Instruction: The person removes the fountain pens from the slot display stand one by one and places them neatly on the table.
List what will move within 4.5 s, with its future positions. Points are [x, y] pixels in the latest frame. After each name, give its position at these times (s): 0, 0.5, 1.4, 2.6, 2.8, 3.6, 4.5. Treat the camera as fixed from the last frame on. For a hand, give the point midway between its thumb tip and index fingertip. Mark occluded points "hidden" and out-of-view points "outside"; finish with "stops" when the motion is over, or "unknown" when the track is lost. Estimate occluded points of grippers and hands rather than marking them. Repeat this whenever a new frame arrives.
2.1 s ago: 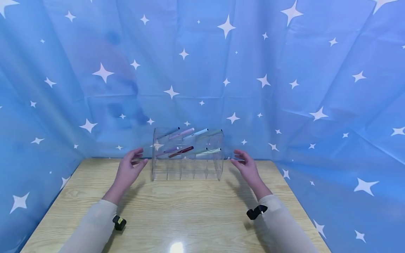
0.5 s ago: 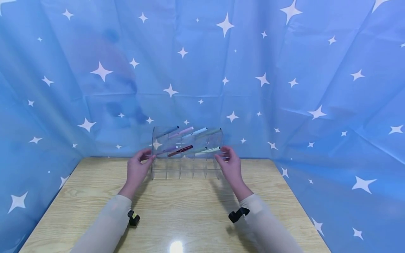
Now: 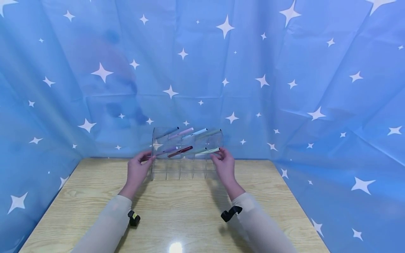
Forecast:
pale mint fountain pen: [208, 152] [207, 151] [216, 144] [216, 151] [213, 155] [193, 172] [172, 187]
right hand: [219, 151] [212, 152] [219, 144] [220, 148] [218, 152] [197, 169] [176, 184]

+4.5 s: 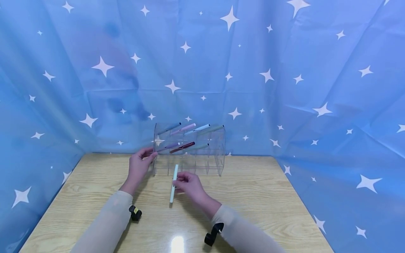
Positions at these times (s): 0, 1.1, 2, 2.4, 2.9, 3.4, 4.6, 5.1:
pale mint fountain pen: [174, 183] [163, 192] stops
right hand: [178, 180] [166, 189] [167, 189] [167, 189] [168, 190] [171, 186] [207, 150] [204, 147]

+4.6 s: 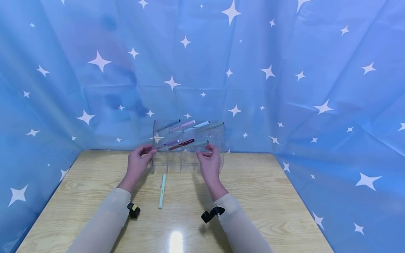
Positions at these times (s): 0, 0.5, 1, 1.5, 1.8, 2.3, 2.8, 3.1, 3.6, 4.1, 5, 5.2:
gray-teal fountain pen: [197, 145] [197, 145] [195, 145] [195, 145] [198, 143] [207, 139] [211, 140] [207, 143] [204, 147] [197, 155] [184, 170] [182, 173]
right hand: [207, 148] [204, 144] [200, 144] [199, 144] [201, 142] [209, 139] [215, 138] [212, 141] [208, 145] [201, 151] [188, 166] [186, 168]

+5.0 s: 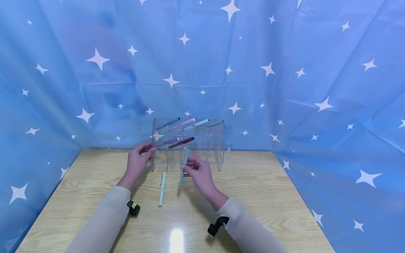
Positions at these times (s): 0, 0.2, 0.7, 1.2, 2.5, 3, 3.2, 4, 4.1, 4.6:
gray-teal fountain pen: [184, 168] [182, 171] [178, 175] [175, 177] [168, 187] stops
right hand: [188, 164] [186, 166] [182, 171] [179, 174] [170, 183] stops

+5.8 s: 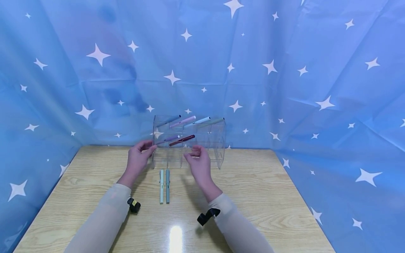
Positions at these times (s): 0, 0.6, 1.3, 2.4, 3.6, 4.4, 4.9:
dark red fountain pen: [182, 141] [182, 141] [182, 140] [183, 138] [194, 139] [191, 147] [188, 154]
right hand: [193, 150] [195, 139] [188, 139] [187, 138] [199, 134] [196, 143] [192, 150]

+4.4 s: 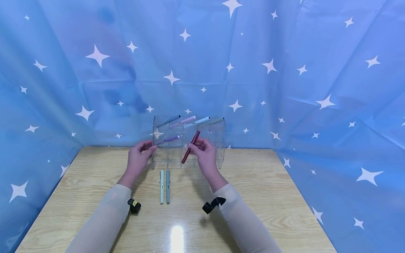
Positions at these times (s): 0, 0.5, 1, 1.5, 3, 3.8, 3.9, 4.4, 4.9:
dark red fountain pen: [190, 147] [188, 154] [182, 166] [179, 174] [173, 185] stops
right hand: [195, 143] [191, 150] [185, 161] [182, 168] [174, 181] [174, 181] [174, 179] [175, 179] [177, 174]

